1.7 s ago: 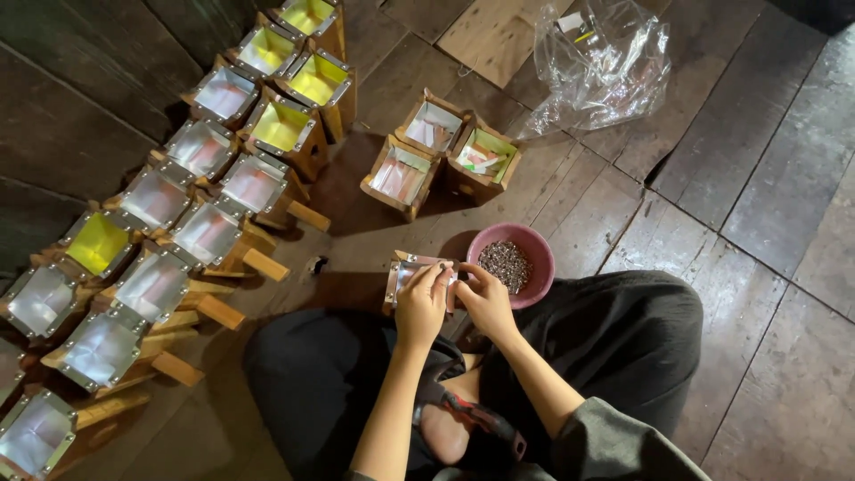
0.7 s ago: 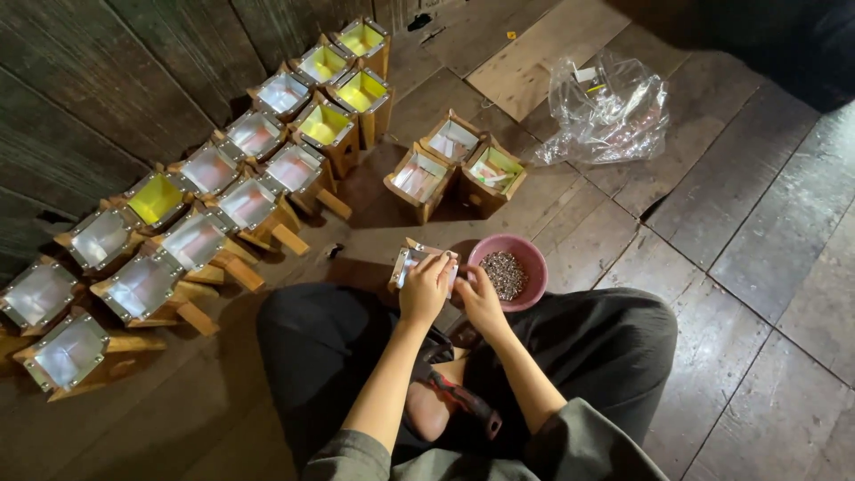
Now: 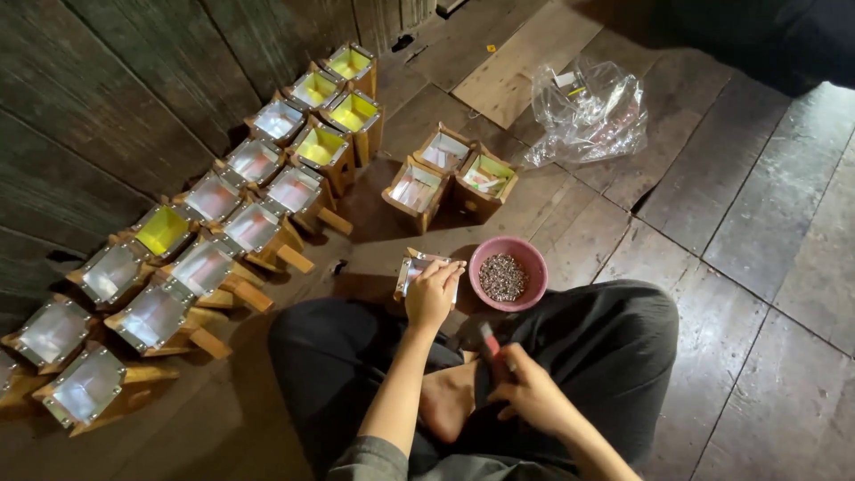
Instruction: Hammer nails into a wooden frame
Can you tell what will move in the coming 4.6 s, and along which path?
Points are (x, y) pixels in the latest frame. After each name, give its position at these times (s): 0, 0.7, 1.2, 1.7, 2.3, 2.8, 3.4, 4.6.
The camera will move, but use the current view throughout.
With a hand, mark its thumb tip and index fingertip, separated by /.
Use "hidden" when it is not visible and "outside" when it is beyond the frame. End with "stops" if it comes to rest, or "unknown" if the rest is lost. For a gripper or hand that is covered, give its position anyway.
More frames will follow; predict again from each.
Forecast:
claw hammer with red and black handle: (493, 350) (520, 260) (514, 299) (448, 397) stops
left hand: (460, 270)/(460, 263) (463, 274)/(462, 268) (453, 274)/(459, 264) (452, 280)/(446, 261) stops
right hand: (493, 392)/(495, 370) (514, 298)/(515, 259) (510, 343)/(507, 310) (450, 421)/(455, 405) (456, 252)/(456, 250) (507, 287)/(511, 276) (510, 283)/(510, 280) (487, 265)/(489, 264)

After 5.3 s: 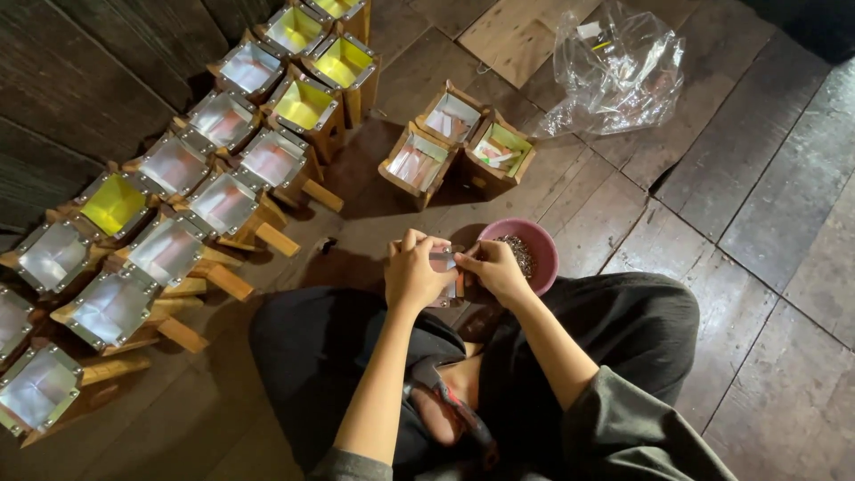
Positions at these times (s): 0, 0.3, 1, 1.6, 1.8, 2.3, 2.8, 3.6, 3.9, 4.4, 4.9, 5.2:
claw hammer with red and black handle: (450, 400) (450, 400) (562, 270) (561, 288) (507, 294) (473, 391) (456, 399) (456, 396) (457, 393) (475, 342) (450, 332) (453, 320)
left hand: (458, 270)/(444, 251) (459, 271)/(445, 252) (460, 279)/(444, 253) (461, 283)/(444, 252) (461, 282)/(445, 252) (406, 276)/(406, 259) (476, 282)/(479, 290) (399, 291)/(402, 286) stops
right hand: (455, 257)/(462, 264) (464, 383)/(459, 342) (538, 312)/(555, 266) (529, 311)/(543, 277) (507, 333)/(508, 305) (483, 429)/(480, 397) (513, 351)/(496, 337) (463, 417)/(481, 409) (459, 430)/(464, 409) (477, 393)/(473, 351) (450, 365)/(442, 314) (455, 357)/(454, 316)

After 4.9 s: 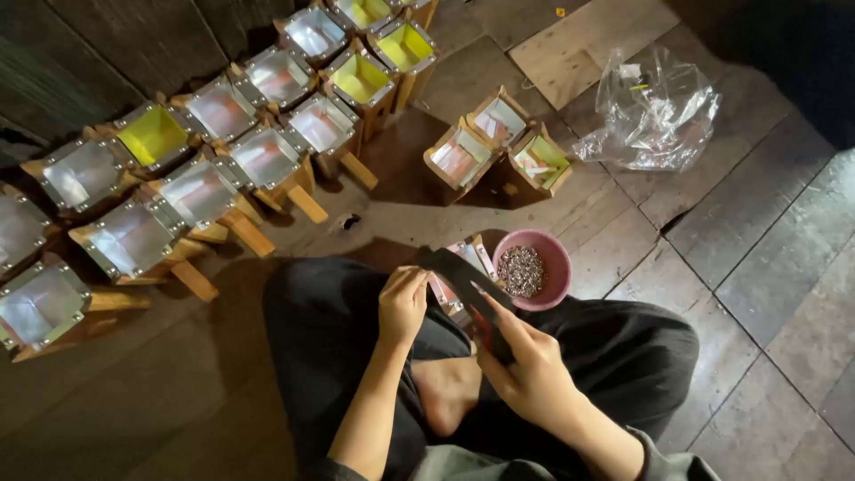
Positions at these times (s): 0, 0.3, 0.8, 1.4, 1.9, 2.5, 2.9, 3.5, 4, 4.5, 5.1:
claw hammer with red and black handle: (484, 314) (476, 307) (463, 398) (458, 386) (458, 386) (458, 386) (458, 386) (458, 386) (461, 386) (470, 304) (471, 307)
left hand: (425, 274)/(429, 271) (426, 274)/(430, 265) (436, 275)/(429, 251) (433, 262)/(431, 262) (418, 266)/(398, 266) (434, 281)/(409, 268) (439, 281)/(411, 269) (435, 283)/(411, 269) (433, 278)/(414, 268) (432, 280)/(413, 268) (460, 322)/(423, 255)
right hand: (480, 344)/(483, 294) (475, 342)/(480, 303) (467, 420)/(472, 408) (529, 287)/(532, 280) (546, 268)/(548, 265) (469, 277)/(472, 274) (431, 271)/(434, 274) (431, 271)/(443, 281) (462, 416)/(463, 407) (472, 334)/(475, 300) (476, 342)/(472, 301)

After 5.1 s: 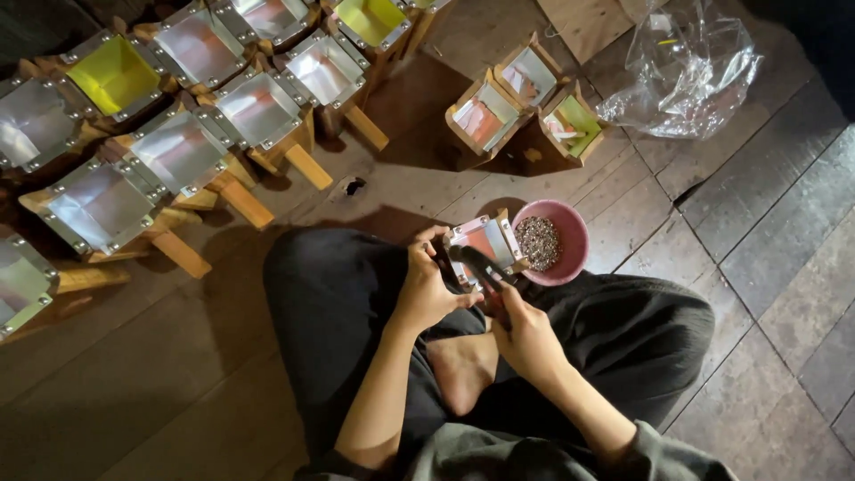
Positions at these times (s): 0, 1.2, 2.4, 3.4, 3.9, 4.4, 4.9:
claw hammer with red and black handle: (492, 290) (463, 363) stops
wooden box frame with metal trim: (484, 253) (478, 247) outside outside stops
wooden box frame with orange and white inside: (484, 116) (484, 116) (484, 116) (474, 179) (471, 224) (479, 221) (486, 220)
left hand: (480, 305)/(441, 232) (436, 237)/(414, 234) (421, 243)/(403, 250) (442, 223)/(416, 226) (430, 233)/(411, 230) (461, 256)/(429, 245) (457, 254)/(416, 238)
right hand: (498, 328)/(496, 285) (450, 283)/(461, 270) outside (456, 225)/(462, 197) (481, 214)/(477, 206) (452, 236)/(463, 229) (496, 257)/(498, 259)

